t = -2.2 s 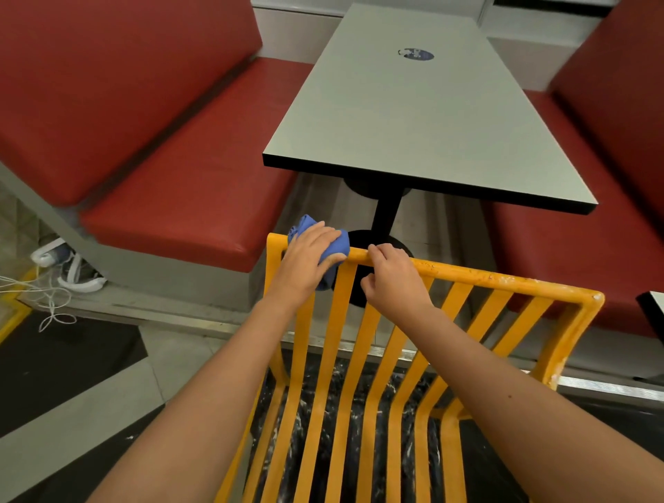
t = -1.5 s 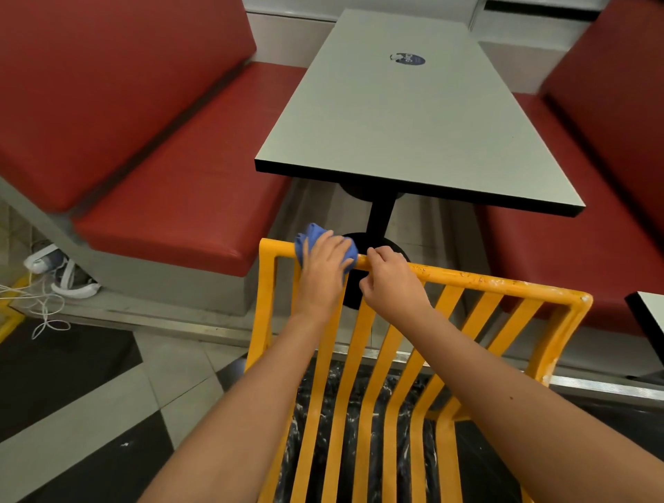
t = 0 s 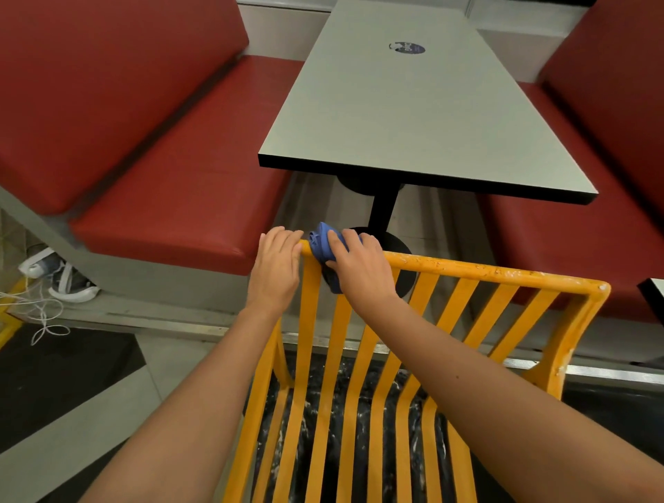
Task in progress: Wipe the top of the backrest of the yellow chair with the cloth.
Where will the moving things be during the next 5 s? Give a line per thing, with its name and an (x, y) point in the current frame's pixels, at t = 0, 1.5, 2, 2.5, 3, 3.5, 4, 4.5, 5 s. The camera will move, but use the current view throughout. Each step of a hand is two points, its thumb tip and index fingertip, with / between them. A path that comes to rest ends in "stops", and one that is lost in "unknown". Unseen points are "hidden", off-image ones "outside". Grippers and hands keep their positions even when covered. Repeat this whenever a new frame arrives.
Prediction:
blue cloth: (326, 247) (348, 241) (368, 245) (364, 242) (379, 248) (383, 248) (400, 249) (395, 248) (347, 242)
left hand: (296, 242)/(299, 233) (316, 243)/(323, 234) (317, 245)/(322, 235) (315, 246)/(321, 235) (321, 255)/(323, 234) (320, 259)/(324, 238) (321, 258)/(324, 238) (318, 258)/(322, 238) (309, 257)/(312, 234)
right hand: (331, 261)/(336, 232) (355, 269)/(340, 231) (375, 277)/(362, 237) (371, 274)/(356, 236) (389, 276)/(375, 235) (393, 277)/(380, 237) (408, 273)/(397, 238) (405, 274)/(393, 237) (354, 261)/(346, 222)

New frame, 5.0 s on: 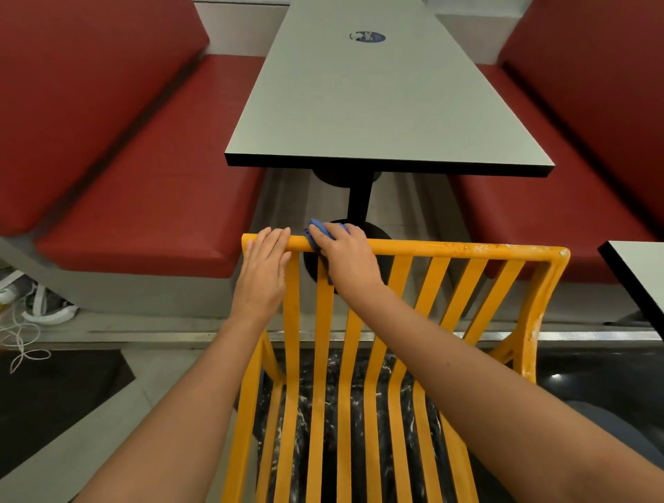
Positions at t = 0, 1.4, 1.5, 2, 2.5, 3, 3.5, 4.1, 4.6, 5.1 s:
blue cloth: (321, 232) (373, 234) (358, 233) (383, 234) (394, 234) (383, 233) (395, 242) (375, 240) (329, 236) (382, 238)
left hand: (285, 250)/(286, 228) (287, 254)/(289, 229) (288, 255)/(290, 229) (300, 254)/(302, 228) (345, 253)/(344, 231) (339, 246)/(343, 231) (321, 246)/(321, 228) (281, 248)/(278, 229) (281, 243)/(278, 228) (354, 250)/(350, 233)
right hand: (329, 251)/(318, 213) (377, 256)/(368, 220) (364, 257)/(353, 220) (379, 251)/(375, 218) (394, 261)/(385, 230) (387, 254)/(377, 220) (401, 251)/(391, 224) (383, 252)/(374, 225) (340, 256)/(327, 218) (393, 256)/(381, 222)

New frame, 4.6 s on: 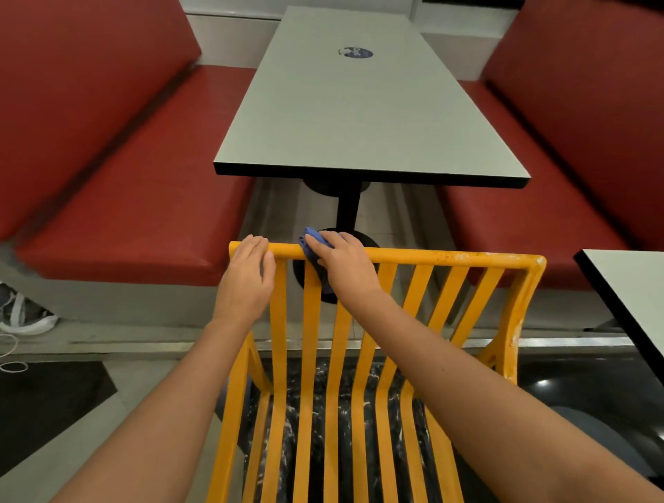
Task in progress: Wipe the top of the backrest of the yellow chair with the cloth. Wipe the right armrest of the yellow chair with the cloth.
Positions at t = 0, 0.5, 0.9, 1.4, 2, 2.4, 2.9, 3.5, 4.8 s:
blue cloth: (315, 244) (368, 246) (401, 247) (415, 247) (393, 245) (417, 247) (453, 257) (447, 252) (458, 251)
left hand: (268, 251)/(265, 236) (340, 258)/(336, 240) (349, 253)/(348, 242) (353, 249)/(353, 242) (360, 248)/(358, 244) (360, 243)/(359, 240) (459, 236)/(436, 222) (463, 252)/(440, 234) (460, 254)/(451, 235)
right hand: (327, 263)/(314, 226) (378, 263)/(366, 230) (403, 271)/(395, 236) (417, 265)/(409, 233) (401, 264)/(392, 229) (423, 261)/(422, 220) (472, 285)/(492, 235) (507, 350)/(539, 325) (515, 306)/(526, 291)

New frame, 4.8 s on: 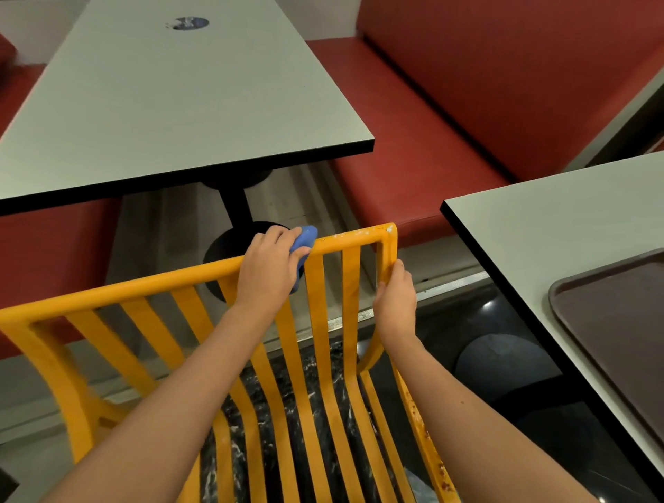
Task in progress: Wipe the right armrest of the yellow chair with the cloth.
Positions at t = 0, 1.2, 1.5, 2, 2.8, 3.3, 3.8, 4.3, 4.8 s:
blue cloth: (304, 242) (339, 230) (335, 233) (340, 231) (352, 229) (364, 226) (375, 223) (393, 222) (387, 221)
left hand: (304, 245)/(295, 225) (343, 245)/(341, 220) (333, 256)/(335, 228) (338, 253)/(338, 226) (351, 240)/(351, 216) (364, 237)/(365, 212) (373, 237)/(375, 213) (391, 235)/(396, 211) (374, 246)/(396, 223)
right hand: (384, 281)/(392, 261) (384, 290)/(406, 248) (383, 290)/(405, 248) (383, 288)/(404, 248) (385, 325)/(399, 282) (395, 392)/(405, 341) (406, 395)/(408, 341) (404, 393)/(411, 334) (406, 392)/(413, 336)

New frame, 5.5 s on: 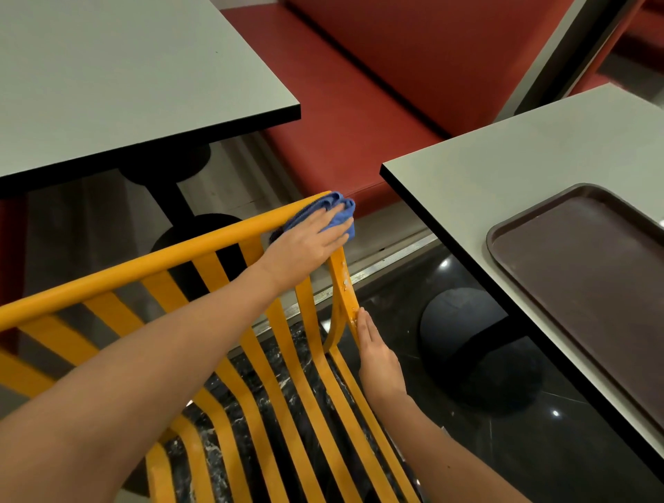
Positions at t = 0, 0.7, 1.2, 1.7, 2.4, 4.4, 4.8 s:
blue cloth: (327, 215) (338, 223) (333, 207) (331, 196) (330, 233) (331, 240) (332, 250)
left hand: (314, 242)/(341, 231) (329, 245)/(345, 241) (319, 231)/(343, 221) (317, 222)/(339, 204) (314, 261)/(342, 243) (315, 208)/(327, 182) (316, 208)/(327, 182)
right hand: (371, 361)/(368, 304) (371, 360)/(369, 304) (371, 360)/(370, 304) (371, 362)/(369, 305) (368, 358)/(365, 301) (330, 263)/(344, 221) (331, 277)/(342, 232)

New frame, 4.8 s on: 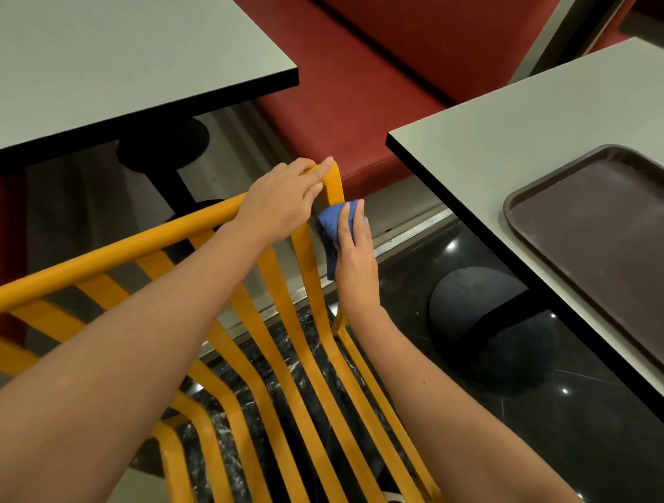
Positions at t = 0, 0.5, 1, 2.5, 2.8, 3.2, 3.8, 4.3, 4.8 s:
blue cloth: (337, 226) (338, 241) (343, 259) (354, 279) (366, 303) (363, 291) (370, 308) (365, 299) (366, 303)
left hand: (318, 178)/(330, 150) (319, 178)/(331, 149) (322, 201)/(321, 160) (324, 212)/(320, 166) (321, 215)/(319, 169) (320, 215)/(320, 167) (320, 216)/(321, 167) (322, 238)/(333, 187) (343, 284)/(359, 246)
right hand: (337, 255)/(347, 206) (340, 266)/(347, 217) (347, 273)/(344, 233) (346, 289)/(361, 250) (370, 325)/(373, 276) (370, 319)/(365, 266) (368, 329)/(374, 278) (370, 326)/(366, 272) (370, 326)/(368, 279)

